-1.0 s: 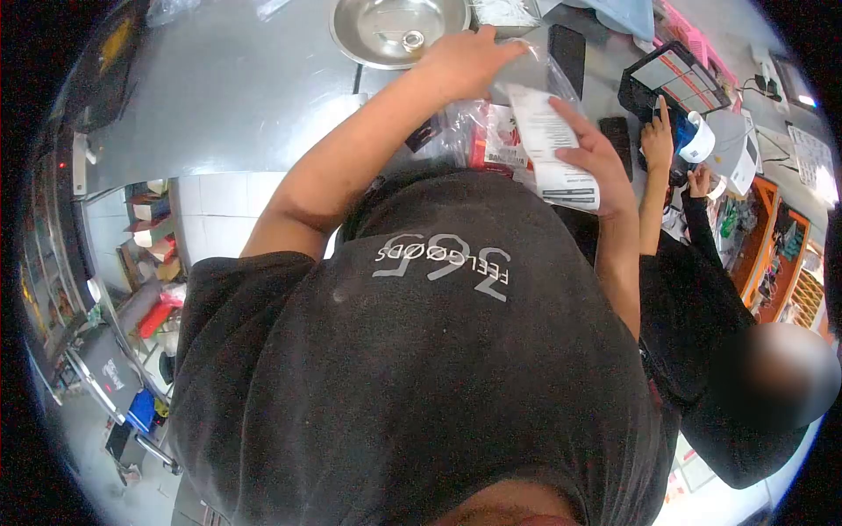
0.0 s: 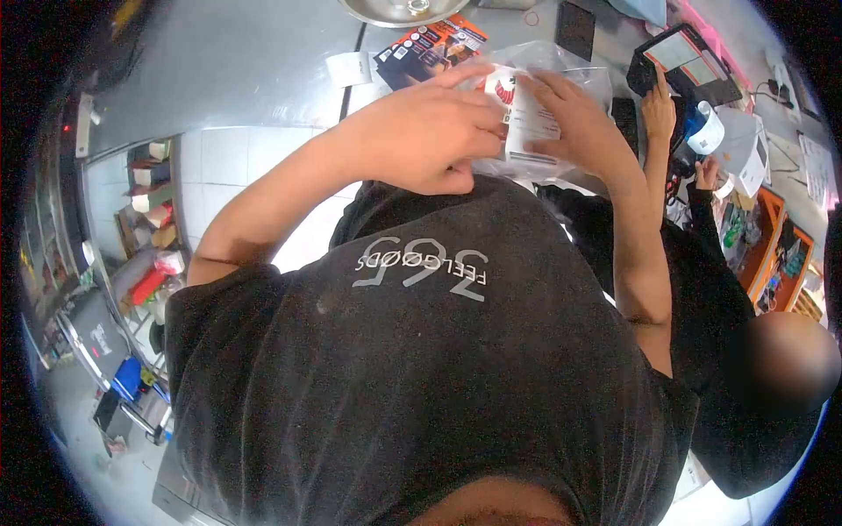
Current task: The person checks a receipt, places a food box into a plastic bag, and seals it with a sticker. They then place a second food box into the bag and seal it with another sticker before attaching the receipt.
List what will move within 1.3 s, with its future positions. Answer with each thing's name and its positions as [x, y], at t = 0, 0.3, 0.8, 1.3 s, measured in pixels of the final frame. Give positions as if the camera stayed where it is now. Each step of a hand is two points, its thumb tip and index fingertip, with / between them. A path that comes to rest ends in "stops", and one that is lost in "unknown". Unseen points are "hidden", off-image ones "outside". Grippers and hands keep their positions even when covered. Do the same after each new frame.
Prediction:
clear plastic bag: [539, 105] [539, 127] [529, 109] [519, 101]
red and white food box: [501, 97] [500, 96] [494, 114] [498, 113]
left hand: [464, 165]/[468, 150] [487, 176]/[501, 155] [474, 72]/[488, 73] [349, 48]/[345, 44]
right hand: [533, 141]/[525, 76] [524, 142]/[521, 74] [525, 152]/[517, 81] [546, 160]/[539, 85]

